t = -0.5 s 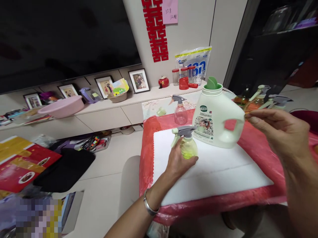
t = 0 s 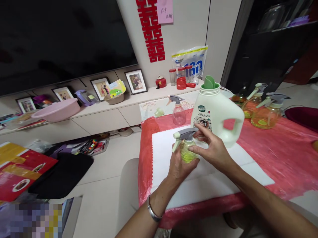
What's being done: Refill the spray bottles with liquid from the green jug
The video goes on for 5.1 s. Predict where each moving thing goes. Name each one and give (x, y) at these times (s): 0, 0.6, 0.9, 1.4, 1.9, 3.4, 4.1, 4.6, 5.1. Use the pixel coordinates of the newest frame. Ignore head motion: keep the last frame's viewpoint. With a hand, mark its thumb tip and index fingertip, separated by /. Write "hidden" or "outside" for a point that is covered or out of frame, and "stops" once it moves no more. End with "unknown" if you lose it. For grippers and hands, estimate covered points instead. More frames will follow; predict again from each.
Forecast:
yellow translucent spray bottle: (188, 152) (188, 153) (189, 153) (190, 153) (190, 153) (166, 144) (177, 144) (186, 142) (190, 143)
grey and pale green trigger spray head: (186, 134) (191, 137) (192, 137) (193, 137) (197, 134) (183, 156) (182, 165) hidden hidden
left hand: (197, 158)/(190, 142) (197, 159)/(186, 139) (197, 158)/(186, 139) (197, 160)/(186, 139) (197, 161)/(185, 140) (173, 145)/(156, 138) (183, 149)/(165, 135) (193, 149)/(179, 132) (191, 152)/(179, 134)
right hand: (189, 145)/(193, 124) (190, 142)/(195, 115) (186, 147)/(192, 116) (189, 145)/(189, 117) (192, 140)/(193, 113) (191, 150)/(178, 150) (244, 116)/(251, 98) (228, 125)/(230, 112) (231, 124)/(236, 125)

